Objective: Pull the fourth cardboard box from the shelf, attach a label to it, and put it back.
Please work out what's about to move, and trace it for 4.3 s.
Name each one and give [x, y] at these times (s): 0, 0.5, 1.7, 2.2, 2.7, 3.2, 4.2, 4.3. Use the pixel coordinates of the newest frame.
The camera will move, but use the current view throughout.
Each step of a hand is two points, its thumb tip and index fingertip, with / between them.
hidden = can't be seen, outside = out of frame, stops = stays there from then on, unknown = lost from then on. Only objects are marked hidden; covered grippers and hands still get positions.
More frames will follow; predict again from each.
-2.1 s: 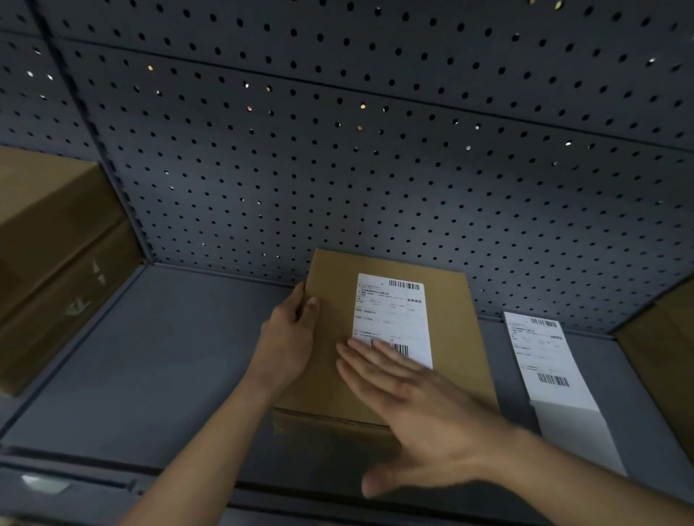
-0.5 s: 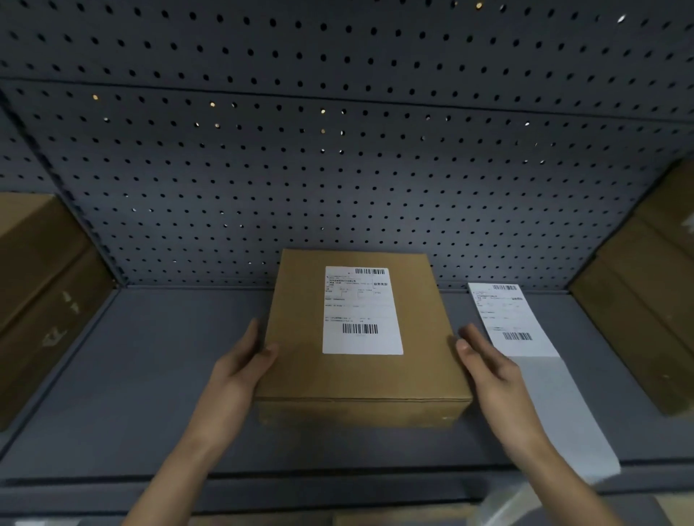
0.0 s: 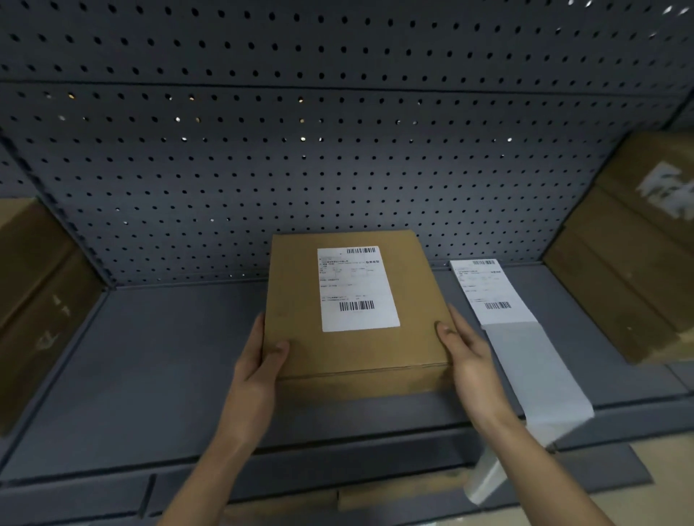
cardboard box with shipping label: [356, 311] [414, 313] outside outside outside outside outside outside
left hand: [284, 336]/[269, 303] [323, 335]/[322, 290] outside outside outside outside outside outside
right hand: [438, 323]/[443, 299] [516, 352]/[533, 314] outside outside outside outside outside outside

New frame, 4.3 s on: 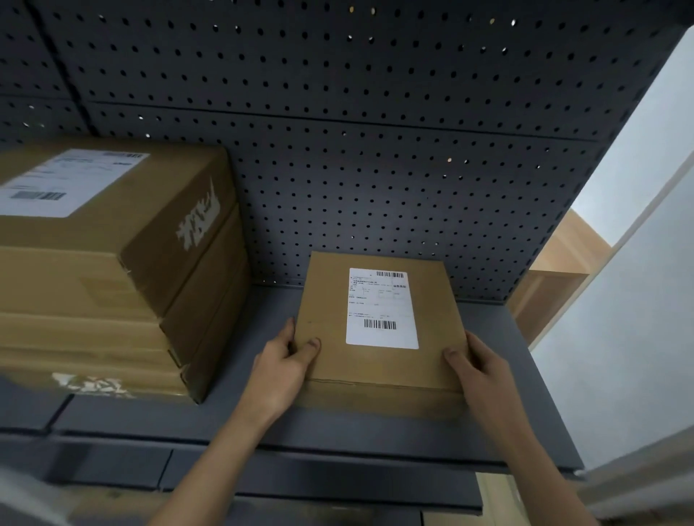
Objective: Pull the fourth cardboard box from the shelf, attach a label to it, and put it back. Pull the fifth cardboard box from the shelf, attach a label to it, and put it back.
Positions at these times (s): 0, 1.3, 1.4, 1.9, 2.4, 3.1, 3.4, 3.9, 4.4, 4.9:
cardboard box with shipping label: [380, 331] hidden hidden hidden hidden hidden hidden hidden hidden [194, 370]
right hand: [449, 348]/[449, 327] outside outside unknown

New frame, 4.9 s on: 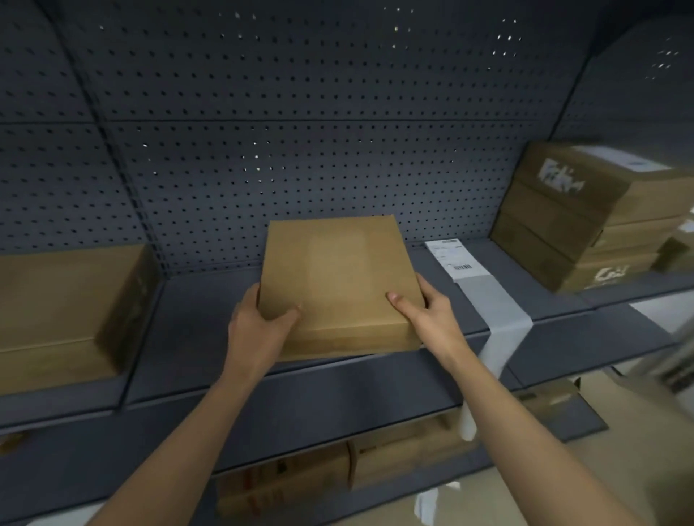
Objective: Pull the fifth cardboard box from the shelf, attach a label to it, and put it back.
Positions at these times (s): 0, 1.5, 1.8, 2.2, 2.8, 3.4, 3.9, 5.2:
flat brown cardboard box: [339, 285] [360, 273] stops
white shipping label: [455, 259] [455, 259] [455, 259] [455, 259] [460, 250] [467, 235] [468, 233] [502, 210]
long strip of label backing paper: [499, 309] [499, 309] [494, 313] [494, 308] [498, 307] [498, 297] [494, 302] [480, 306]
left hand: [301, 303]/[279, 281] [333, 278]/[315, 251] [412, 256]/[411, 246] [479, 264]/[475, 263] [473, 271]/[465, 275] [476, 257]/[475, 255] [487, 258]/[487, 251] [449, 296]/[456, 296]
right hand: [391, 294]/[394, 274] [425, 262]/[424, 255] [483, 268]/[481, 269] [484, 279]/[496, 286] [495, 273]/[498, 275] [509, 246]/[508, 238] [497, 252]/[490, 246] [548, 169]/[540, 170]

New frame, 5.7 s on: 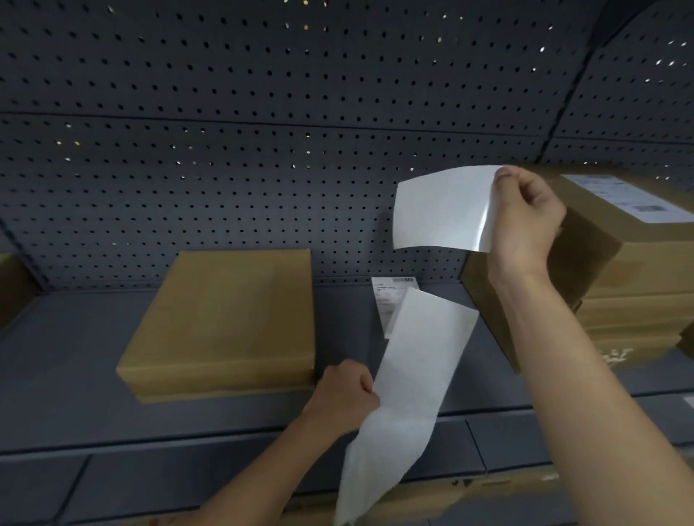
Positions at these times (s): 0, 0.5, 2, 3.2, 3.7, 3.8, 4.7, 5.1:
white shipping label: [447, 209] [331, 249] [212, 275] [237, 284] stops
long strip of label backing paper: [407, 390] [431, 351] stops
left hand: [369, 394]/[371, 399] [257, 295]/[278, 290] [172, 273]/[185, 270] [205, 301]/[193, 247] [208, 318]/[201, 252] [208, 323]/[201, 251] [208, 320]/[203, 261] [205, 318]/[200, 262]
right hand: [502, 175]/[495, 169] [351, 212]/[341, 215] [239, 271]/[236, 277] [252, 296]/[262, 287] [255, 299]/[263, 289] [256, 299]/[264, 289] [255, 305]/[261, 290] [256, 310]/[264, 287]

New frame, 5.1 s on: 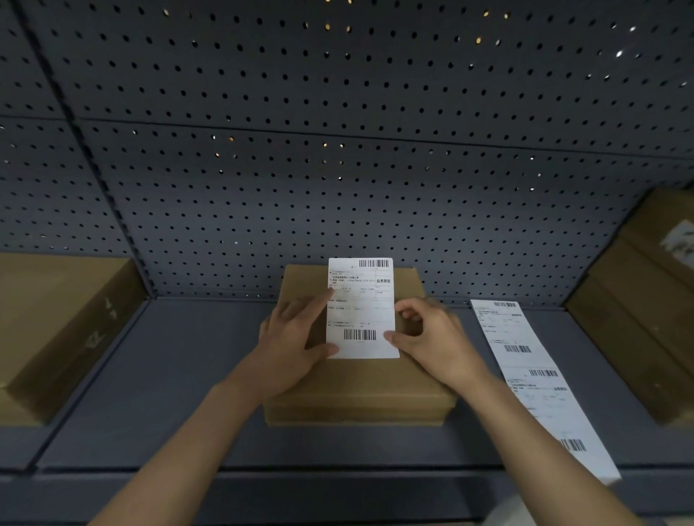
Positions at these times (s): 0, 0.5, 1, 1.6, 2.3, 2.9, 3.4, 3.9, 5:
left hand: [336, 341]/[329, 282] [338, 346]/[327, 294] [335, 300]/[310, 274] [324, 279]/[302, 257] [305, 309]/[304, 305] stops
right hand: [384, 336]/[390, 311] [382, 347]/[393, 294] [377, 301]/[395, 298] [381, 275]/[394, 275] [361, 328]/[358, 280] [363, 432]/[334, 339] [348, 318]/[342, 273] [350, 444]/[321, 347] [319, 409]/[307, 325]

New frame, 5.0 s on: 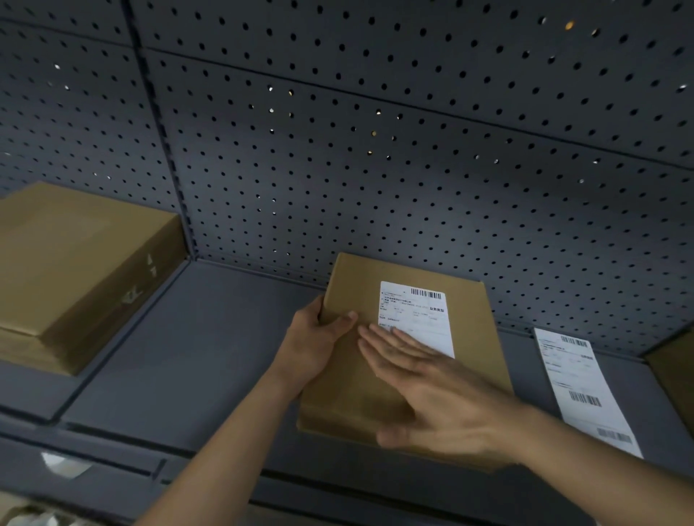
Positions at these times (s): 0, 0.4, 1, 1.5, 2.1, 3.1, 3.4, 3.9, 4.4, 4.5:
flat brown cardboard box: [404, 356] [404, 356] [404, 356] [404, 356] [403, 358] [436, 398] [493, 475] outside hidden hidden
white shipping label: [416, 319] [416, 319] [416, 319] [416, 319] [416, 319] [459, 380] [538, 481] outside hidden hidden
left hand: [355, 310]/[354, 303] [351, 307]/[354, 300] [350, 309]/[355, 304] [351, 310]/[355, 303] [348, 296]/[327, 275] [345, 420]/[351, 379] [384, 506]/[392, 443] outside unknown
right hand: [366, 440]/[359, 331] [360, 311]/[374, 259] [350, 493]/[357, 349] [362, 474]/[375, 344] [493, 392]/[511, 339] [537, 438]/[526, 401] outside/[630, 502] unknown

